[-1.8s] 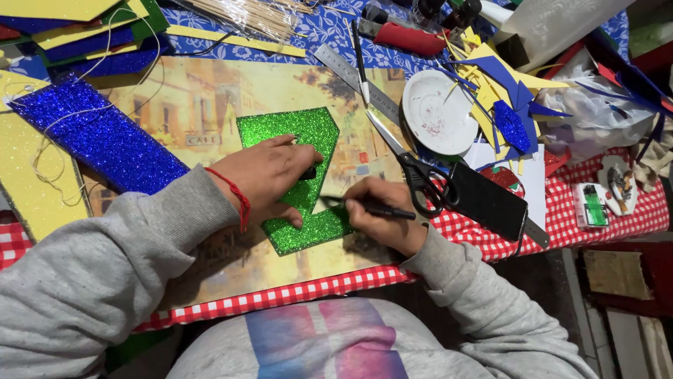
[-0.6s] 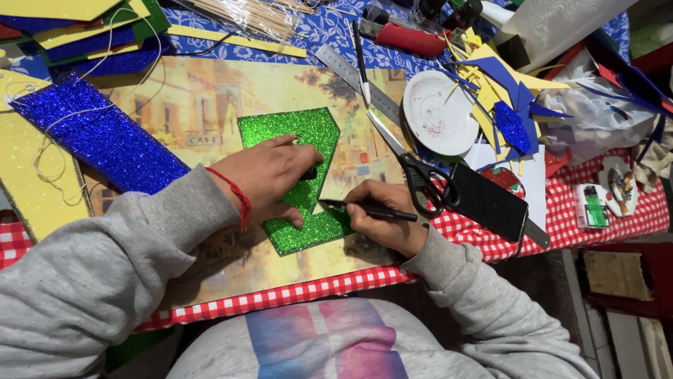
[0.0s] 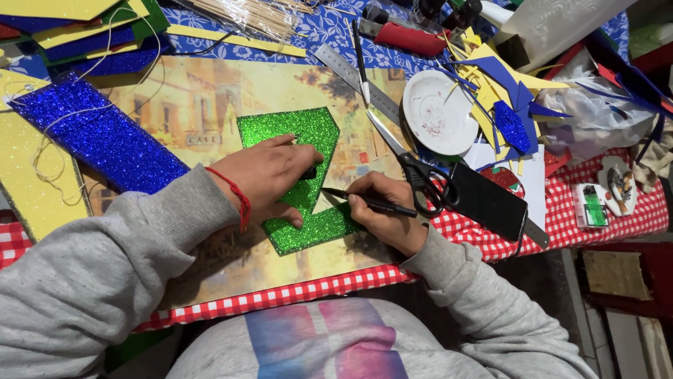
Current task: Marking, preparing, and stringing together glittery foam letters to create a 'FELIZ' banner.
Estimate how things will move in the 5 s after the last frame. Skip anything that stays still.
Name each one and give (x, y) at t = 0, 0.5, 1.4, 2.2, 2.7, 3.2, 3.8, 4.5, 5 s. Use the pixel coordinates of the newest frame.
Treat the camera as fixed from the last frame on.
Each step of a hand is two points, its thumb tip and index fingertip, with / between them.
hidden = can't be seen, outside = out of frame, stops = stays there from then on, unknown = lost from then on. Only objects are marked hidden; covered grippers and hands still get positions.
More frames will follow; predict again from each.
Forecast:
green glitter foam letter Z: (309, 181) (309, 181) (309, 181) (309, 181) (309, 181) (315, 165) (309, 160) stops
black marker pen: (371, 202) (371, 200) (366, 213) (364, 219) (368, 212) (418, 179) (364, 206) (352, 217) (352, 216)
black marker cap: (308, 173) (308, 172) (308, 173) (309, 172) (308, 172) (305, 159) (300, 214) (297, 212) (296, 210)
left hand: (299, 229)/(319, 159) (298, 228)/(319, 158) (298, 229)/(319, 159) (299, 227)/(319, 157) (298, 229)/(317, 159) (303, 178)/(308, 149) (285, 217)/(292, 200) (280, 222)/(284, 203) (283, 212)/(286, 200)
right hand: (351, 199)/(351, 195) (351, 199)/(353, 194) (348, 214)/(347, 210) (344, 223)/(343, 215) (349, 213)/(349, 208) (406, 166)/(406, 160) (346, 203)/(347, 197) (334, 217)/(335, 207) (335, 218)/(336, 208)

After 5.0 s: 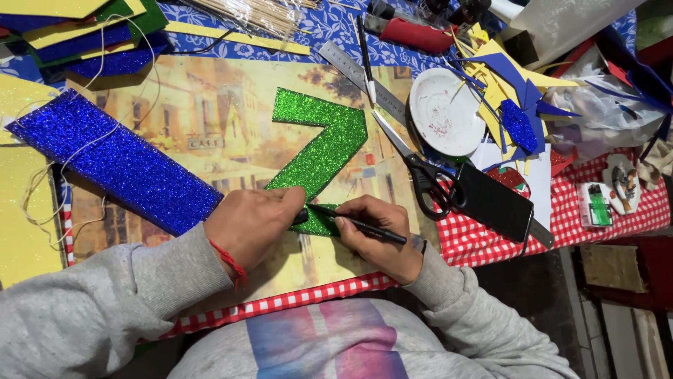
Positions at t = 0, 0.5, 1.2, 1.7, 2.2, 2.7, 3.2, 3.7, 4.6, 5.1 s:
green glitter foam letter Z: (316, 163) (325, 170) (334, 218) (327, 218) stops
black marker pen: (357, 223) (390, 214) (371, 215) (353, 224) (353, 226) (353, 226) (351, 231) (348, 237) (344, 249) (344, 248)
black marker cap: (300, 217) (293, 205) (289, 190) (286, 193) stops
left hand: (286, 218)/(289, 206) (293, 215)/(286, 201) (282, 236)/(295, 179) (278, 244)/(302, 174) stops
right hand: (340, 225)/(340, 214) (371, 209)/(359, 197) (355, 218)/(349, 206) (337, 227)/(334, 215) (336, 229)/(331, 218) (336, 227)/(331, 215) (333, 234)/(326, 224) (332, 242)/(324, 232) (329, 255)/(321, 246) (329, 252)/(320, 242)

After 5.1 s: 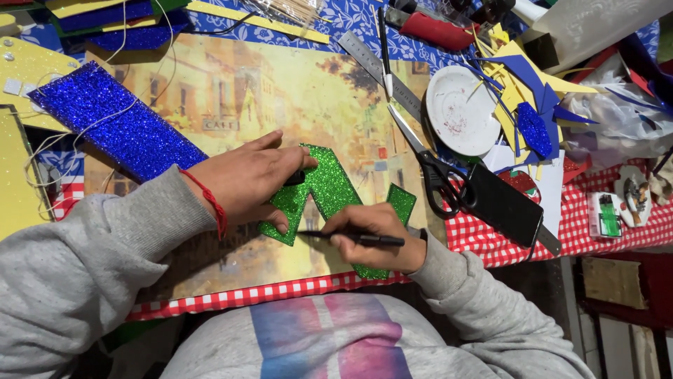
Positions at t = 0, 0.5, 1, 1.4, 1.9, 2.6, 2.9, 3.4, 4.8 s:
black marker pen: (352, 238) (354, 234) (358, 222) (357, 224) (357, 221) (360, 212) (360, 212) (366, 207) (398, 204)
right hand: (337, 241)/(329, 230) (339, 237)/(330, 226) (341, 224)/(337, 213) (340, 227)/(334, 217) (340, 225)/(336, 214) (344, 213)/(341, 202) (343, 212)/(339, 200) (349, 206)/(345, 197) (379, 198)/(373, 198)

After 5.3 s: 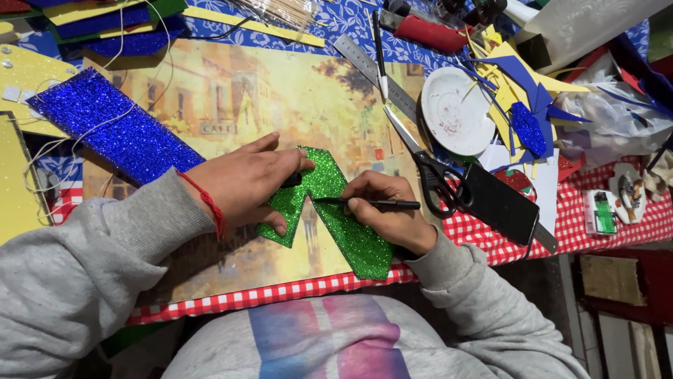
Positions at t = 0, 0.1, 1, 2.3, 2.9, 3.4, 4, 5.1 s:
green glitter foam letter Z: (336, 207) (336, 207) (338, 164) (333, 163) (328, 144) (318, 137) stops
black marker pen: (368, 202) (371, 206) (389, 190) (357, 162) (426, 192) (377, 233) (363, 241) (350, 251)
black marker cap: (292, 179) (291, 179) (289, 159) (290, 161) (288, 155) (301, 215) (302, 211) (303, 210)
left hand: (283, 231)/(311, 160) (283, 230)/(311, 160) (300, 208)/(288, 145) (296, 213)/(291, 138) (306, 197)/(275, 152) (292, 208)/(304, 197) (291, 207)/(307, 194) (294, 206)/(308, 193)
right hand: (351, 205)/(347, 199) (356, 207)/(350, 203) (373, 186)/(368, 179) (338, 162)/(336, 159) (415, 184)/(412, 177) (361, 226)/(360, 218) (346, 234)/(347, 221) (333, 247)/(335, 234)

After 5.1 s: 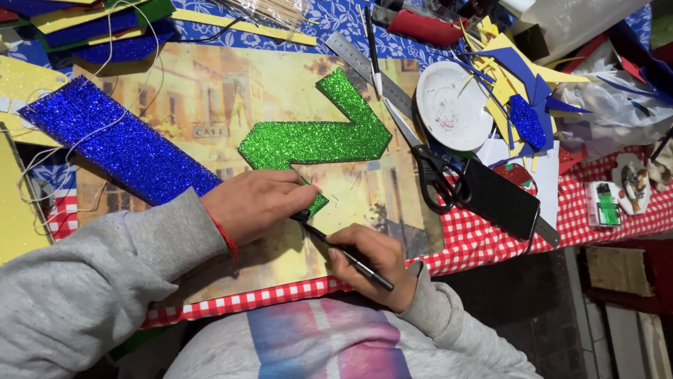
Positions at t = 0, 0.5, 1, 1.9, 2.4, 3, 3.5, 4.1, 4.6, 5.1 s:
black marker pen: (349, 257) (358, 250) (357, 249) (355, 251) (362, 245) (366, 241) (360, 247) (422, 228) (462, 308) outside
black marker cap: (301, 216) (300, 215) (300, 214) (299, 214) (300, 214) (300, 214) (299, 214) (282, 164) (321, 260) (316, 300)
left hand: (292, 212)/(306, 198) (290, 212)/(304, 199) (290, 212)/(304, 199) (287, 211)/(306, 197) (289, 211)/(304, 199) (289, 211)/(303, 198) (289, 210)/(304, 197) (299, 178)/(294, 167) (344, 294)/(301, 271) (331, 322)/(325, 311)
right hand: (332, 253)/(334, 240) (342, 243)/(343, 230) (342, 243)/(342, 229) (337, 247)/(338, 233) (345, 236)/(347, 223) (349, 230)/(353, 219) (344, 239)/(345, 227) (412, 208)/(416, 202) (440, 285)/(428, 266) (354, 344)/(356, 328)

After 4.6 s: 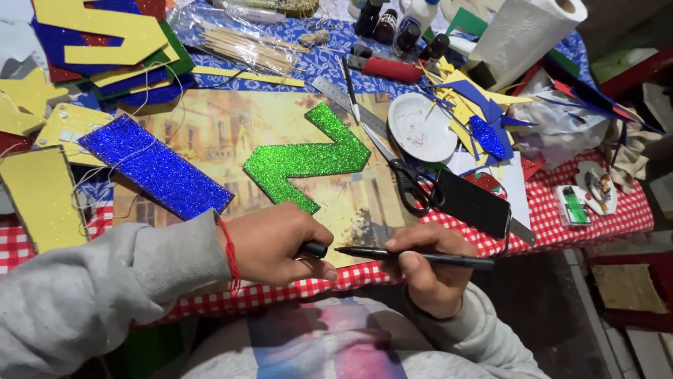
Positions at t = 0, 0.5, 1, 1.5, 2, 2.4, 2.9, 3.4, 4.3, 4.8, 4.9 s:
green glitter foam letter Z: (306, 159) (306, 159) (296, 157) (331, 122) (358, 41) (359, 36) (279, 86) (197, 76) (270, 162) stops
black marker pen: (415, 257) (375, 315) (241, 85) (228, 63) (285, 124) (299, 127) (299, 127) (300, 105) (302, 99) stops
black marker cap: (312, 249) (313, 291) (220, 114) hidden hidden hidden hidden hidden hidden hidden hidden
thin white string: (114, 166) (114, 166) (114, 166) (114, 166) (114, 166) (114, 166) (114, 166) (114, 166) (114, 166) (115, 126) (119, 122)
left hand: (333, 275)/(298, 261) (327, 309)/(322, 302) (232, 125)/(203, 121) (209, 87)/(187, 84) (267, 136)/(255, 123) (270, 137)/(252, 114) (261, 121)/(253, 98) (197, 111)/(187, 84) (62, 103)/(54, 94) (141, 105)/(129, 98) (146, 99)/(135, 92)
right hand: (406, 255)/(397, 245) (344, 314)/(345, 299) (322, 177)/(312, 126) (338, 113)/(342, 103) (367, 62)/(358, 63) (368, 60)/(360, 57) (311, 93)/(300, 93) (308, 113)/(309, 103) (323, 150)/(332, 140) (239, 152)/(229, 144) (226, 140)/(221, 131)

